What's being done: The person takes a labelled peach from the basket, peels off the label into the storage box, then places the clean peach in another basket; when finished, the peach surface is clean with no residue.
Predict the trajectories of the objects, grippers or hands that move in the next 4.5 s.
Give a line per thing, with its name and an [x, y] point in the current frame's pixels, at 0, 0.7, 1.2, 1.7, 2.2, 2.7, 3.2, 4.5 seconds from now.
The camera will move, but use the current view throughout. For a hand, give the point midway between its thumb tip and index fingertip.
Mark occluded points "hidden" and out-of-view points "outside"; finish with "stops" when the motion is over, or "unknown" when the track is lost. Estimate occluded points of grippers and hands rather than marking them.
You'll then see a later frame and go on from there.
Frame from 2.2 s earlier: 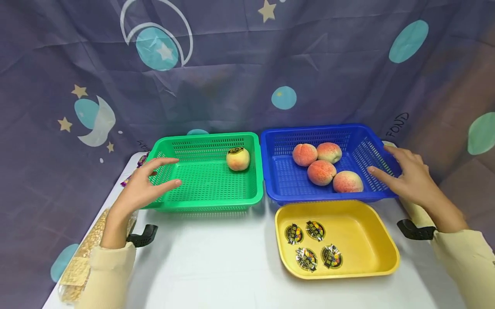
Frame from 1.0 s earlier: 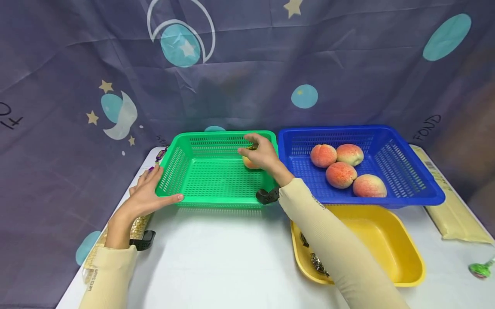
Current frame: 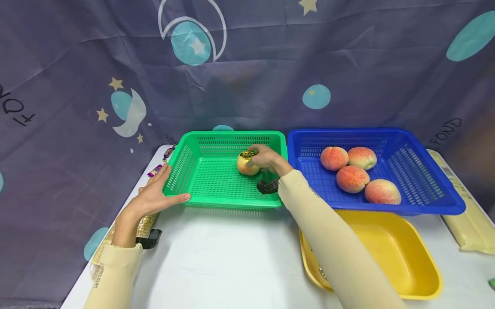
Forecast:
yellow peach: [248, 164] [237, 171] [237, 165] [245, 169] [256, 194] [258, 216] [258, 245] [264, 243]
black and gold sticker label: [247, 154] [236, 165] [237, 159] [246, 164] [258, 188] [260, 210] [256, 239] [269, 239]
right hand: [253, 156] [240, 171] [240, 165] [249, 171] [259, 196] [262, 220] [262, 249] [269, 235]

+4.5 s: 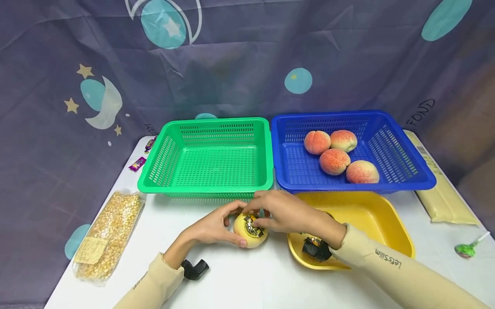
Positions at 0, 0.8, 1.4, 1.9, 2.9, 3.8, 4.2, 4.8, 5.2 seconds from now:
yellow peach: [250, 230] [252, 230] [252, 229] [252, 229] [250, 230] [251, 230] [252, 230] [252, 234] [275, 226]
black and gold sticker label: [254, 226] [256, 231] [258, 230] [278, 225] [352, 224] [349, 228] stops
left hand: [257, 229] [258, 230] [257, 228] [259, 228] [258, 229] [258, 229] [259, 229] [258, 232] [281, 223]
right hand: [254, 222] [260, 227] [264, 225] [287, 218] [359, 215] [362, 217] [384, 191] [409, 164] [410, 164]

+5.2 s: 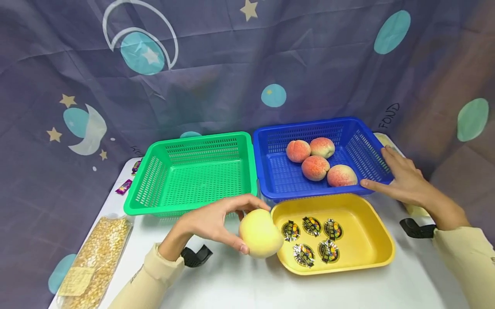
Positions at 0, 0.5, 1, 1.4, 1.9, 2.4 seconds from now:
yellow peach: [261, 233] [286, 161] [297, 155] [300, 160] [307, 174] [309, 175]
left hand: [265, 230] [293, 158] [307, 153] [310, 158] [318, 162] [314, 163]

